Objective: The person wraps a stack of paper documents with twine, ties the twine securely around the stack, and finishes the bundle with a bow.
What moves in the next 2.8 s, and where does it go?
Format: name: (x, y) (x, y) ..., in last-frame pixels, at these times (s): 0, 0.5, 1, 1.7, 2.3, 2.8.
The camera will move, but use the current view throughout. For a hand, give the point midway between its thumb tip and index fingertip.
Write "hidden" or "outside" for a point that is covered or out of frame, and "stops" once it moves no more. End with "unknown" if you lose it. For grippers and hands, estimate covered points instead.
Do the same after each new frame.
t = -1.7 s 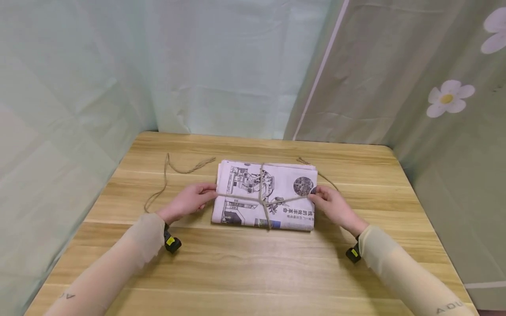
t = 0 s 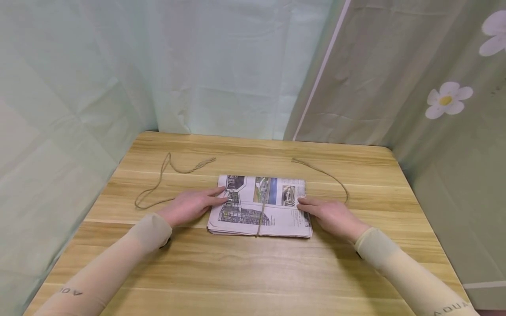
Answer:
left hand: (214, 202) (184, 198) (171, 188) (149, 180) (137, 173) (180, 144)
right hand: (296, 210) (321, 205) (330, 208) (297, 199) (263, 202) (266, 184)

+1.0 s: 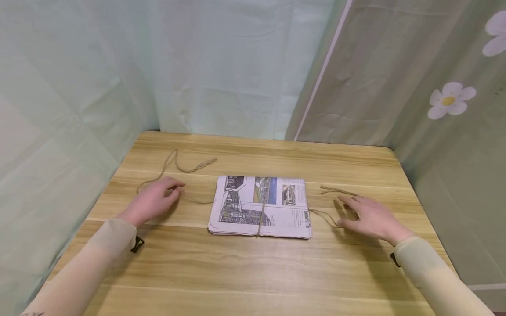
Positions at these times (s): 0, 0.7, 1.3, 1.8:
left hand: (172, 188) (150, 180) (138, 173) (181, 144)
right hand: (330, 209) (298, 199) (263, 202) (266, 185)

